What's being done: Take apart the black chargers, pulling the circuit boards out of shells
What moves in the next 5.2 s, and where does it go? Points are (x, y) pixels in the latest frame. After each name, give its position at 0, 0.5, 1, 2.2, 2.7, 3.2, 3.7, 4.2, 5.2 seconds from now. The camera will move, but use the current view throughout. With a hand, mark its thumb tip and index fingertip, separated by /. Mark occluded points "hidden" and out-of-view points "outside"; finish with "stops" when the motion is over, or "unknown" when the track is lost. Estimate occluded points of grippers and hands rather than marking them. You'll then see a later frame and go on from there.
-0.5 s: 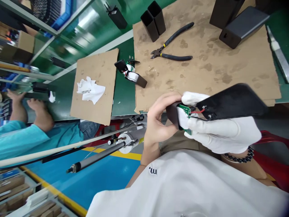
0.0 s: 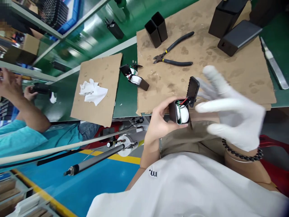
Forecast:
black charger shell: (177, 112) (175, 97) (194, 74) (175, 80) (173, 85) (181, 70) (174, 69) (182, 63) (176, 35)
green circuit board with black plug cap: (182, 113) (198, 102) (216, 82) (200, 88) (197, 89) (217, 82) (195, 80) (204, 76) hidden
left hand: (192, 122)/(185, 99) (173, 99)/(188, 93) (188, 88)/(206, 74) (192, 98)/(194, 82) (191, 101)/(189, 92) (180, 97)/(174, 87) (190, 83)/(196, 73) (176, 82)/(180, 74) (179, 84)/(182, 79)
right hand: (198, 121)/(195, 107) (204, 95)/(197, 97) (219, 87)/(216, 78) (192, 100)/(194, 90) (193, 99)/(189, 90) (201, 94)/(196, 85) (199, 92)/(192, 85) (201, 87)/(197, 78) (225, 60)/(194, 61)

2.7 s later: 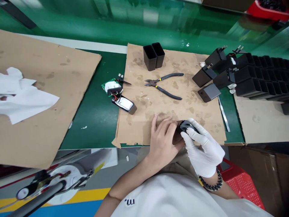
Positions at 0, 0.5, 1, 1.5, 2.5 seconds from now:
black charger shell: (180, 132) (195, 125) (189, 123) (192, 115) (219, 117)
green circuit board with black plug cap: (187, 126) (204, 127) (188, 120) (193, 117) hidden
left hand: (179, 134)/(180, 126) (170, 130)/(167, 120) (185, 123)/(190, 115) (173, 119)/(177, 112) (174, 120)/(176, 115)
right hand: (182, 134)/(183, 129) (189, 131)/(188, 125) (188, 129)/(186, 124) (189, 125)/(189, 118) (210, 112)/(191, 106)

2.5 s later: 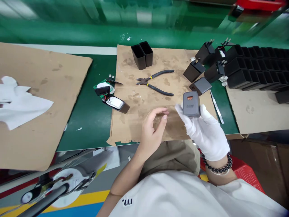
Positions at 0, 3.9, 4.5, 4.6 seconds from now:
green circuit board with black plug cap: (105, 87) (105, 87) (93, 72) (69, 38)
left hand: (165, 115)/(167, 111) (91, 107)/(79, 83) (100, 67)/(99, 68) (77, 40)/(85, 50)
right hand: (200, 105)/(180, 101) (154, 73)/(149, 74) (160, 64)/(150, 63) (161, 56)/(150, 52)

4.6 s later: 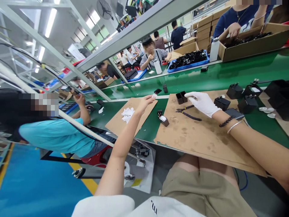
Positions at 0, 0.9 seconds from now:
green circuit board with black plug cap: (155, 95) (193, 87)
left hand: (157, 96)/(158, 98) (195, 80)/(192, 90)
right hand: (189, 97)/(184, 96) (192, 80)/(189, 76)

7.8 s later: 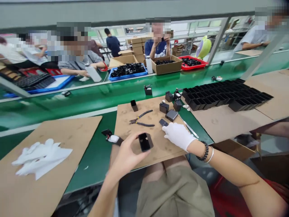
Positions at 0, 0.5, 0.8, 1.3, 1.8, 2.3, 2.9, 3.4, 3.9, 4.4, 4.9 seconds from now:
black charger shell: (145, 142) (152, 144) (156, 150) (157, 156) (156, 158) (151, 162) (152, 162) (150, 159) (148, 160) (150, 154) (159, 139)
green circuit board with black plug cap: (165, 127) (170, 130) (162, 151) (162, 156) (162, 157) (161, 159) (160, 159) (157, 158) (153, 158) (153, 150) (158, 134)
left hand: (149, 147)/(147, 133) (156, 157)/(151, 137) (161, 165)/(157, 139) (157, 168)/(159, 141) (155, 168)/(158, 141) (152, 171)/(156, 144) (154, 168)/(157, 144) (154, 165)/(155, 143) (155, 164)/(153, 144) (158, 160)/(153, 141) (161, 144)/(156, 132)
right hand: (167, 134)/(165, 132) (173, 122)/(167, 122) (168, 161)/(171, 142) (167, 169)/(165, 158) unknown

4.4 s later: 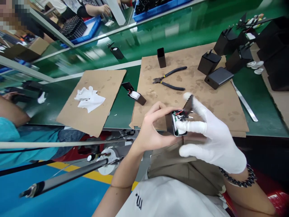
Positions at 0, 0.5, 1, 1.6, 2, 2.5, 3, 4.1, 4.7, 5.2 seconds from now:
black charger shell: (173, 123) (186, 109) (191, 113) (196, 115) (192, 116) (187, 115) (190, 110) (190, 112) (188, 109) (187, 100)
green circuit board with black plug cap: (180, 122) (189, 103) (196, 111) (206, 119) (201, 108) (195, 107) (200, 107) (193, 108) (192, 106) (191, 97)
left hand: (183, 135)/(182, 110) (189, 115)/(186, 100) (192, 115)/(192, 100) (191, 115)/(202, 106) (199, 122)/(200, 102) (196, 123)/(198, 104) (177, 121)/(176, 101) (194, 120)/(194, 104) (173, 104)/(174, 90) (146, 57)/(137, 43)
right hand: (177, 142)/(174, 127) (190, 110)/(185, 102) (207, 117)/(205, 107) (206, 118)/(201, 112) (203, 121)/(199, 104) (192, 118)/(185, 101) (194, 116)/(182, 105) (195, 117)/(190, 103) (191, 112)/(189, 107) (191, 107)/(193, 96)

